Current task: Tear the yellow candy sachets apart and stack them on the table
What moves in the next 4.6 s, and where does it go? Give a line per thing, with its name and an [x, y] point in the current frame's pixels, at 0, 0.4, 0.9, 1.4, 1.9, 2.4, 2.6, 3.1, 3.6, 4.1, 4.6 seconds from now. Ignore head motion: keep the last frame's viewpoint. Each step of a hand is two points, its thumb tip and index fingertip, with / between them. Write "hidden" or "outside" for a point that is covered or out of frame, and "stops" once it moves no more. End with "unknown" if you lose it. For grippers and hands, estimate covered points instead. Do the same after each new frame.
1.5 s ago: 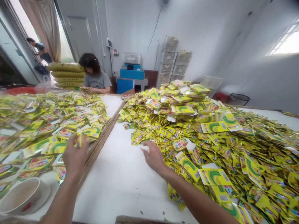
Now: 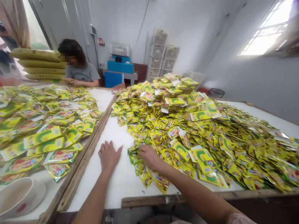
yellow candy box with red picture: [180, 150] [178, 149] [165, 155] [132, 186] [134, 179] [133, 179] [131, 178] [125, 177] [119, 175] [118, 178] [124, 179]
small green candy sachet: [133, 151] [126, 153] [126, 153] [126, 153] [126, 153] [126, 153] [126, 153] [126, 153] hidden hidden hidden
small yellow candy sachet: hidden hidden hidden hidden [153, 154] [143, 158] [141, 158] [132, 158] [124, 158] [126, 157] [130, 161]
left hand: [121, 146]/[110, 141] [122, 148]/[111, 143] [136, 172]/[132, 167] [139, 178]/[132, 171] [140, 173]/[135, 167] [138, 171]/[134, 167] [135, 166]/[132, 163] [134, 165]/[131, 164] [121, 163]/[118, 162] [124, 166]/[118, 163] [128, 165]/[124, 163]
right hand: [139, 157]/[138, 158] [170, 154]/[173, 145] [175, 163]/[171, 154] [155, 161]/[153, 162] [157, 152]/[153, 147] [143, 158]/[144, 157] [142, 155]/[147, 156] unknown

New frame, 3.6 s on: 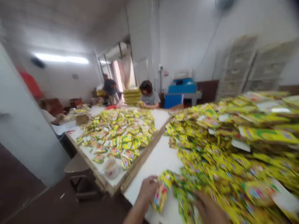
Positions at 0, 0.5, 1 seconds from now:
yellow candy box with red picture: [160, 196] [161, 197] [166, 202]
small yellow candy sachet: [167, 179] [169, 180] [172, 186]
left hand: [163, 181]/[161, 180] [165, 186]/[161, 181] [170, 189]/[166, 185]

